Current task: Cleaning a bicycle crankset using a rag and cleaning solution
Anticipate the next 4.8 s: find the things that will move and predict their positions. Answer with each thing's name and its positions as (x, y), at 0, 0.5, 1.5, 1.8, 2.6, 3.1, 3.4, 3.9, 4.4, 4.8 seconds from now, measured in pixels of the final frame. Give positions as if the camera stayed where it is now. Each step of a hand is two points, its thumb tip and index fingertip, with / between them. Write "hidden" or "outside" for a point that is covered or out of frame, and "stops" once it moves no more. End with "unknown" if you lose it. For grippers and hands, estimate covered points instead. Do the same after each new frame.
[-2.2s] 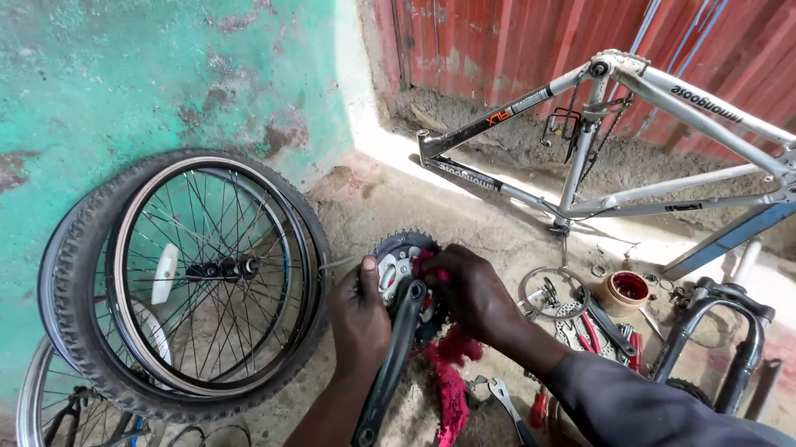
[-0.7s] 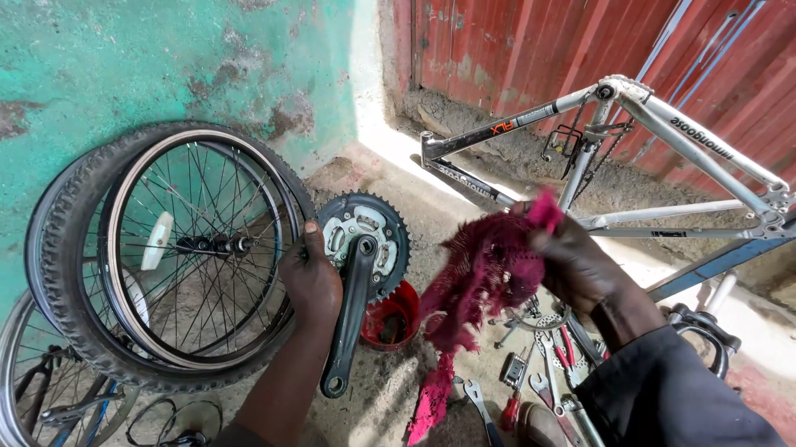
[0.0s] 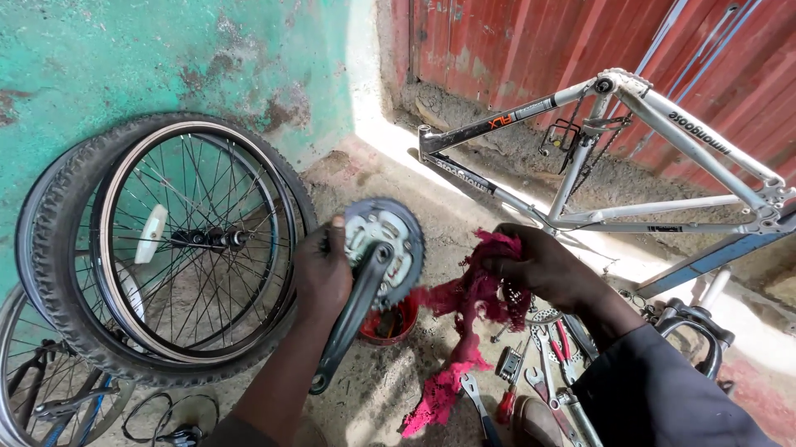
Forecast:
bicycle crankset with black arm: (376, 264) (421, 324) (392, 302) (370, 296) (383, 269) (398, 276) (405, 289) (401, 278) (386, 265) (386, 259)
tattered pink-red rag: (479, 296) (462, 307) (431, 298) (407, 289) (457, 343) (451, 350) (459, 345) (454, 353) (413, 276) (449, 359)
left hand: (335, 221)/(357, 249) (438, 273)/(429, 281) (387, 257)/(376, 255) (363, 249)/(360, 249) (355, 229)/(359, 239) (376, 241)/(380, 250) (385, 256)/(389, 268) (373, 240)/(378, 254) (362, 233)/(364, 243) (357, 230)/(359, 236)
right hand: (489, 270)/(485, 256) (449, 264)/(452, 258) (436, 273)/(448, 268) (413, 332)/(417, 323) (427, 296)/(432, 263) (433, 285)/(429, 275) (439, 275)/(428, 271) (433, 280)/(421, 240) (429, 297)/(419, 272) (425, 291)/(427, 285)

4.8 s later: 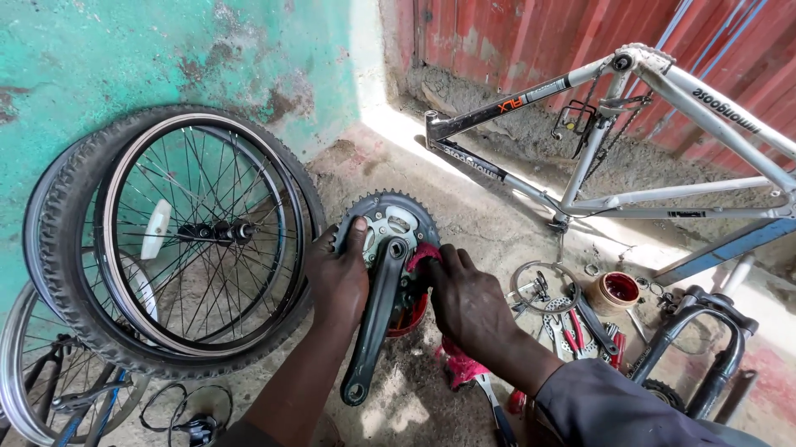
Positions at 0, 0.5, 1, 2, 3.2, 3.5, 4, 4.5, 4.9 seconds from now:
bicycle crankset with black arm: (392, 258) (379, 259) (370, 261) (385, 272) (381, 273) (382, 274) (376, 273) (371, 267) (365, 262)
tattered pink-red rag: (458, 360) (450, 355) (442, 356) (401, 295) (437, 355) (441, 374) (432, 370) (444, 365) (447, 352)
left hand: (362, 230)/(364, 236) (348, 221)/(356, 234) (336, 227)/(347, 241) (360, 232)/(362, 249) (356, 232)/(357, 250) (356, 234)/(360, 254) (345, 233)/(353, 248) (335, 229)/(345, 240) (327, 228)/(335, 237)
right hand: (432, 290)/(434, 285) (414, 296)/(410, 294) (429, 304)/(421, 294) (392, 357)/(417, 317) (423, 313)/(424, 317) (404, 329)/(397, 333) (406, 328)/(397, 318) (417, 302)/(415, 297) (439, 283)/(442, 273)

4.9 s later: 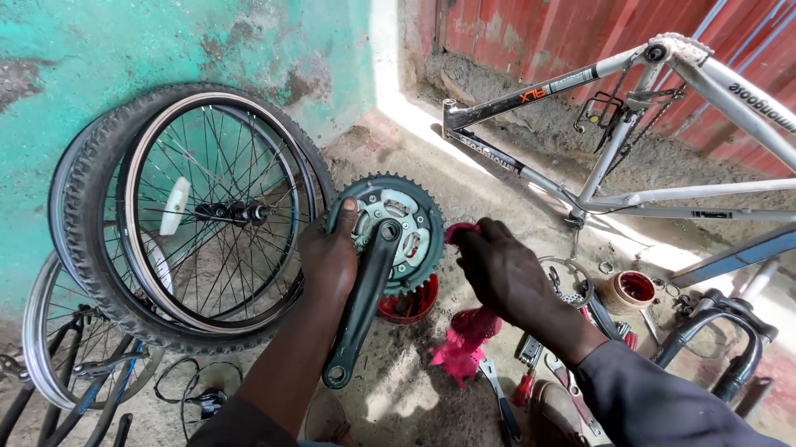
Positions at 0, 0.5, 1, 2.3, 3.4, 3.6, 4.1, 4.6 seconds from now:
bicycle crankset with black arm: (386, 242) (402, 254) (404, 256) (375, 231) (425, 231) (422, 232) (420, 229) (420, 225)
tattered pink-red rag: (465, 335) (468, 327) (455, 347) (476, 329) (485, 281) (486, 289) (493, 271) (494, 262)
left hand: (348, 206)/(356, 215) (379, 211)/(378, 222) (382, 216)/(384, 229) (337, 193)/(343, 209) (397, 235)/(403, 231) (395, 238)/(397, 233) (402, 246)/(381, 240) (401, 242)/(376, 243)
right hand: (460, 266)/(462, 256) (451, 271)/(446, 267) (418, 287)/(404, 279) (469, 291)/(458, 270) (421, 299)/(421, 274) (427, 305)/(431, 280) (428, 279)/(427, 269) (434, 272)/(434, 264)

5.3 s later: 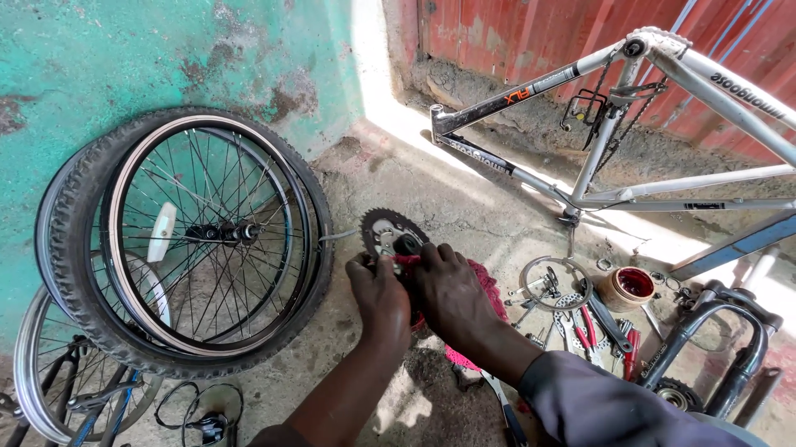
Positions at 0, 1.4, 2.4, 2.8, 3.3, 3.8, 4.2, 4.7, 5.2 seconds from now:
bicycle crankset with black arm: (400, 243) (423, 230) (395, 243) (381, 243) (391, 247) (374, 234) (397, 208) (416, 201) (376, 221)
tattered pink-red rag: (485, 298) (456, 356) (410, 274) (446, 359) (459, 311) (431, 353) (410, 325) (425, 338) (438, 346)
left hand: (381, 258)/(377, 257) (385, 256)/(388, 238) (370, 257)/(370, 248) (369, 259)/(365, 254) (337, 240)/(342, 232) (321, 235)/(328, 228) (333, 234)/(361, 236) (415, 263)/(426, 259) (403, 252)/(409, 245)
right hand: (422, 290)/(420, 283) (413, 273)/(405, 270) (421, 300)/(408, 295) (405, 267)/(402, 293) (434, 267)/(428, 261) (402, 280)/(398, 284) (416, 267)/(412, 262) (427, 258)/(440, 260) (418, 270)/(423, 247)

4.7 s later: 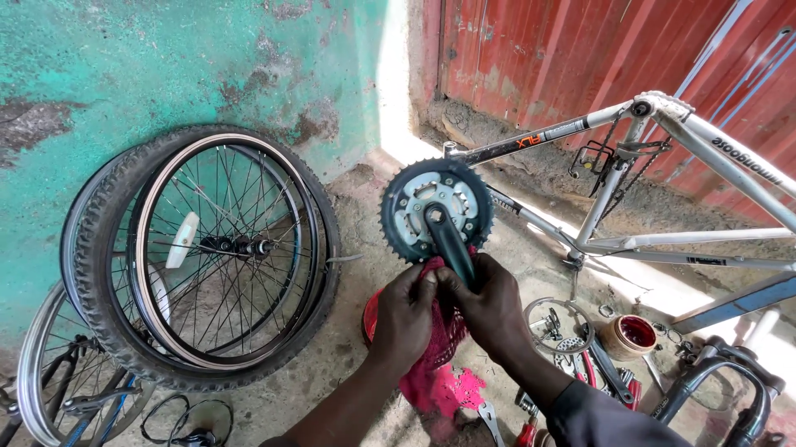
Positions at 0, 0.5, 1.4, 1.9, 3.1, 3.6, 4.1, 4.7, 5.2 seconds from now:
bicycle crankset with black arm: (438, 220) (398, 236) (392, 248) (417, 242) (415, 243) (381, 238) (372, 245) (372, 259) (371, 251)
tattered pink-red rag: (438, 354) (452, 363) (441, 326) (429, 337) (436, 368) (403, 293) (388, 323) (375, 322) (384, 323)
left hand: (432, 279)/(443, 276) (421, 268)/(426, 262) (429, 284)/(427, 271) (433, 285)/(426, 268) (425, 283)/(421, 243) (368, 245)/(362, 235) (341, 234)/(348, 227) (332, 226)/(332, 230) (336, 237)/(355, 247)
right hand: (445, 275)/(456, 278) (437, 286)/(443, 264) (443, 287)/(471, 244) (452, 267)/(458, 271) (424, 277)/(422, 275) (391, 333)/(400, 304) (395, 318)/(407, 335) (396, 328)/(408, 348) (407, 315)/(422, 351)

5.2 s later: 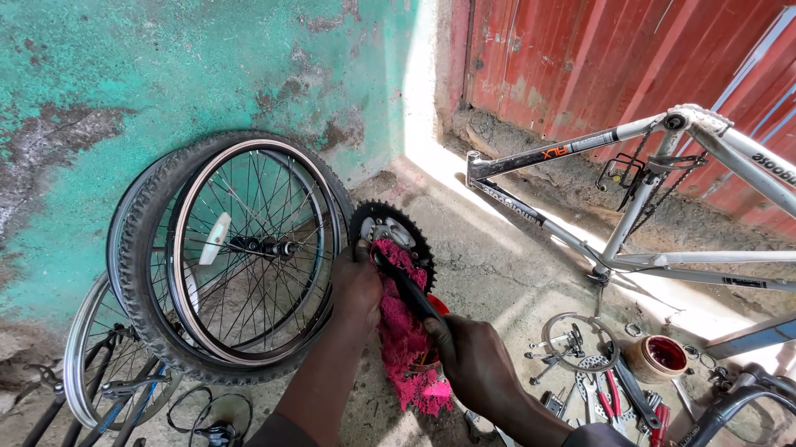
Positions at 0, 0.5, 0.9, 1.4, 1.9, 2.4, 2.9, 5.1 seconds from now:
bicycle crankset with black arm: (394, 257) (408, 298) (399, 272) (402, 265) (404, 303) (419, 330) (478, 260) (477, 381)
tattered pink-red rag: (403, 329) (399, 348) (386, 334) (394, 337) (377, 348) (392, 370) (403, 354) (411, 405)
left hand: (360, 242)/(377, 252) (406, 258)/(393, 266) (370, 235)/(361, 245) (372, 243)/(364, 252) (391, 259)/(373, 260) (414, 296)/(402, 288) (407, 352)/(407, 346) (470, 366)/(468, 377)
right hand: (427, 322)/(440, 359) (423, 348)/(445, 388) (434, 346)/(446, 385) (443, 331)/(443, 374) (442, 378)/(455, 420) (464, 414)/(476, 443) (505, 302)/(489, 338) (467, 442)/(463, 443)

